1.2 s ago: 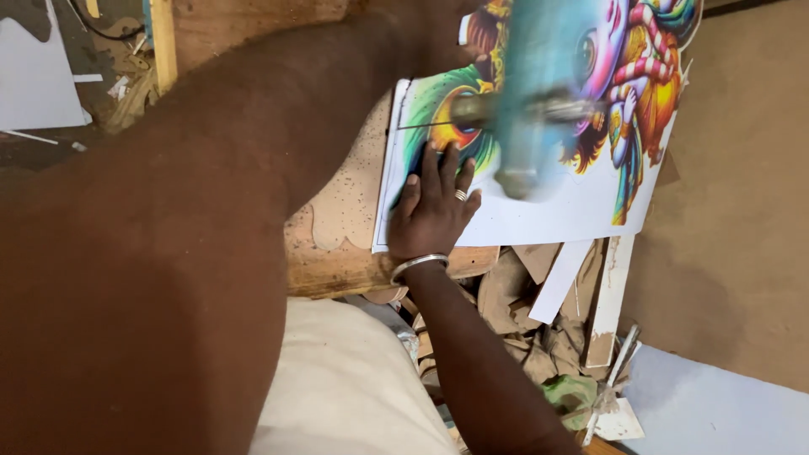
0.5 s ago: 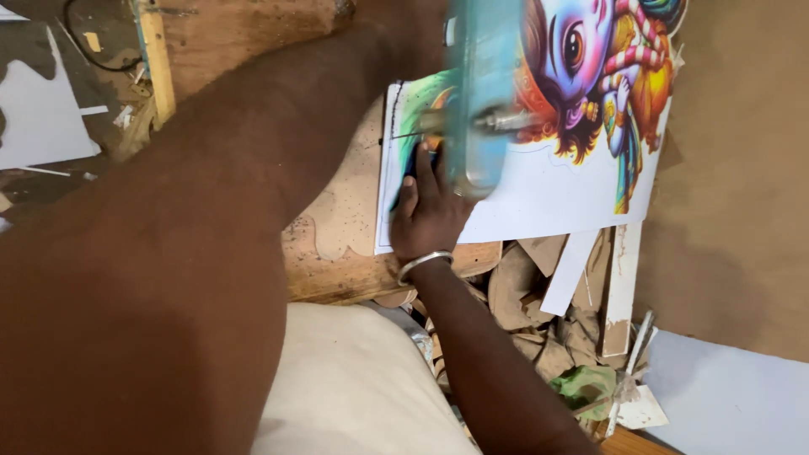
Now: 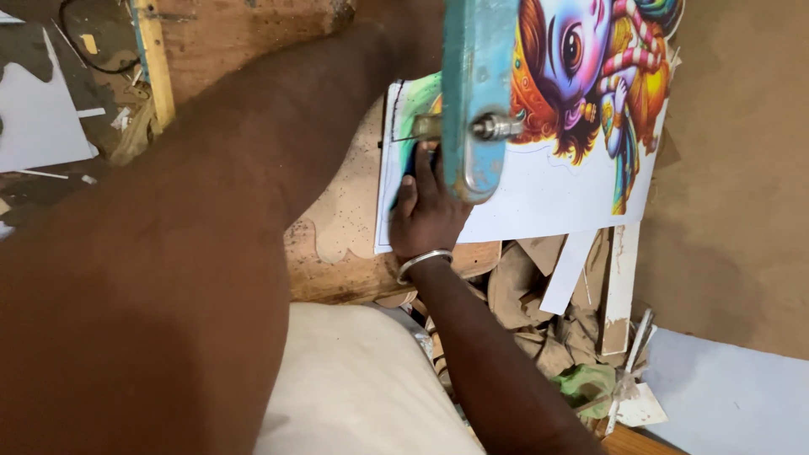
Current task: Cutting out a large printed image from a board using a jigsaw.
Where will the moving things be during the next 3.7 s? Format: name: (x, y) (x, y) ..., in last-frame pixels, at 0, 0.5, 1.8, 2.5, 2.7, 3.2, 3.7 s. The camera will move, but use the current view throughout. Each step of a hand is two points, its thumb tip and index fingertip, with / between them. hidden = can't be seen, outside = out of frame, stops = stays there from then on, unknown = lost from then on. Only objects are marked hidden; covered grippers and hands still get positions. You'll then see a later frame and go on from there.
white board with colorful Krishna print: (552, 97) (565, 99) (583, 96) (571, 80) (570, 64) (574, 60) (572, 55)
left hand: (474, 33)/(457, 18) (470, 48)/(452, 20) (472, 69)/outside (457, 61)/outside (460, 55)/outside (441, 24)/outside (453, 22)/outside
right hand: (410, 179)/(423, 144) (421, 179)/(432, 145) (417, 172)/(432, 134) (563, 197)/(550, 196) (566, 186)/(552, 183) (564, 191)/(544, 197) (560, 203)/(553, 189)

